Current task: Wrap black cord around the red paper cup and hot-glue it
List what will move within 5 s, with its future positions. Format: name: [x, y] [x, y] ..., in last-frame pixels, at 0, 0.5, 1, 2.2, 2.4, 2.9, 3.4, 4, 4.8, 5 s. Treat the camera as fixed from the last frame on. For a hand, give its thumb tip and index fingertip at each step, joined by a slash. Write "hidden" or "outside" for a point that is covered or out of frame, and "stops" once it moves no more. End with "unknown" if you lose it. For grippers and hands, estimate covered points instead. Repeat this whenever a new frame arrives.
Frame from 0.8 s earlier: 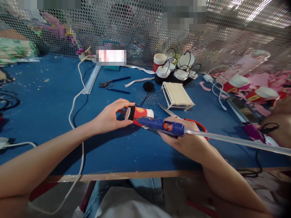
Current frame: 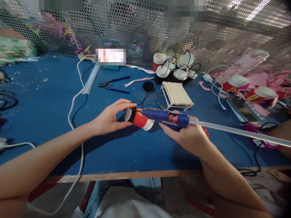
blue hot glue gun: [167, 118] [164, 125] [164, 126] [170, 116] [169, 116] [167, 123] [166, 123] [171, 110] [178, 89] [187, 95]
left hand: [132, 123]/[139, 106] [133, 121]/[136, 105] [133, 121]/[136, 105] [131, 124]/[140, 106] [132, 124]/[140, 106] [132, 124]/[136, 105] [133, 122]/[135, 106] [132, 125]/[138, 105] [133, 127]/[140, 106] [133, 129]/[141, 105]
right hand: [162, 123]/[162, 123] [162, 130]/[159, 129] [162, 130]/[161, 129] [162, 124]/[170, 131] [162, 124]/[164, 126] [163, 128]/[160, 131] [164, 129]/[160, 131] [161, 119]/[168, 125] [177, 89]/[183, 91] [151, 101]/[152, 105]

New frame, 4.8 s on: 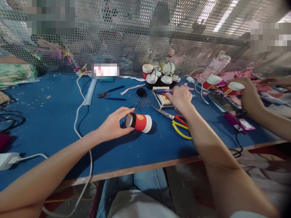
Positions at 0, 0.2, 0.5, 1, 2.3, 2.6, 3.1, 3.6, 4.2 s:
red paper cup: [139, 122] [140, 123] [140, 127] [144, 128] [143, 130] stops
left hand: [133, 127]/[136, 109] [133, 129]/[137, 108] [134, 132]/[138, 106] [136, 134]/[138, 112] [138, 133]/[136, 123] [136, 135]/[137, 120] [136, 136]/[139, 120] [138, 135]/[138, 121] [138, 133]/[138, 122]
right hand: [165, 92]/[171, 93] [145, 104]/[146, 107] [133, 115]/[133, 117] [140, 113]/[143, 115] [139, 117]/[142, 120] [141, 116]/[143, 119] [141, 116]/[143, 119] [140, 118]/[141, 121] [140, 115]/[141, 117]

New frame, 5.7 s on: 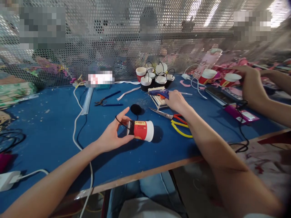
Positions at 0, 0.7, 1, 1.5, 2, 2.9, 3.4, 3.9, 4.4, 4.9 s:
red paper cup: [140, 130] [144, 135] [144, 135] [145, 161] [137, 124] [134, 121] [134, 120] [134, 122] stops
blue hot glue gun: [161, 93] [161, 93] [161, 93] [162, 93] [158, 92] [151, 121] [152, 124] [153, 120] [155, 119] [156, 118]
ball of black cord: [136, 110] [131, 88] [126, 79] stops
left hand: [133, 136]/[128, 108] [136, 141]/[133, 111] [136, 141]/[133, 113] [133, 154]/[145, 136] [132, 131]/[120, 102] [130, 127]/[118, 101] [130, 129]/[118, 101] [129, 130]/[120, 101] [130, 131]/[122, 102] [129, 132]/[123, 103]

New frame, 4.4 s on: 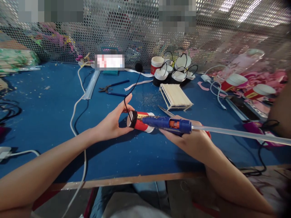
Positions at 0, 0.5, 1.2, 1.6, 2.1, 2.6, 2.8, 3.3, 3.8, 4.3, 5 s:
red paper cup: [141, 121] [142, 122] [143, 125] [142, 123] [141, 122] [142, 124] [142, 123] [143, 125] [144, 126] [145, 128] [148, 133]
blue hot glue gun: [170, 124] [171, 123] [169, 122] [168, 128] [169, 126] [170, 125] [176, 113] [188, 84] [183, 96] stops
left hand: [133, 128]/[132, 94] [132, 130]/[132, 96] [134, 131]/[132, 96] [135, 129]/[128, 93] [135, 129]/[128, 93] [135, 130]/[129, 93] [134, 130]/[130, 94] [134, 132]/[131, 95] [135, 133]/[130, 95] [137, 135]/[132, 96] [138, 139]/[137, 101]

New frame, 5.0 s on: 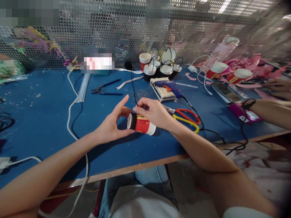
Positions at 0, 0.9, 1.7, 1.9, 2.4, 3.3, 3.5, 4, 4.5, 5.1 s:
red paper cup: [141, 124] [140, 127] [142, 127] [143, 127] [145, 130] [143, 126] [143, 127] [141, 124] [136, 117] [136, 116]
left hand: [134, 131]/[128, 96] [133, 128]/[134, 105] [134, 132]/[134, 103] [134, 134]/[135, 107] [136, 138]/[140, 121] [135, 134]/[137, 118] [134, 134]/[136, 118] [133, 132]/[135, 116] [130, 124]/[130, 109] [128, 123]/[129, 109]
right hand: [134, 108]/[138, 111] [134, 113]/[138, 116] [136, 112]/[139, 115] [136, 111]/[139, 115] [134, 107]/[136, 111] [143, 107]/[143, 108] [138, 118]/[140, 119] [146, 104]/[146, 104] [152, 115]/[148, 117] [173, 92]/[173, 91]

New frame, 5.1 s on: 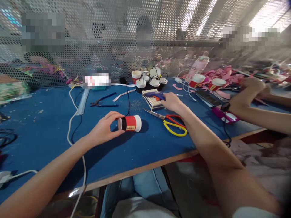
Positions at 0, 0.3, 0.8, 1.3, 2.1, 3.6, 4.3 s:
blue hot glue gun: [156, 95] [156, 94] [148, 102] [149, 119] [148, 121] [150, 118] [149, 116]
left hand: [123, 130]/[124, 118] [122, 131]/[124, 120] [122, 132]/[124, 119] [121, 131]/[123, 117] [121, 132]/[123, 118] [118, 129]/[124, 122] [118, 129]/[125, 124]
right hand: [162, 101]/[162, 100] [161, 100]/[163, 96] [145, 111]/[147, 111] [145, 124]/[146, 126] [146, 124]/[146, 127] [152, 123]/[147, 126] [153, 119]/[146, 124]

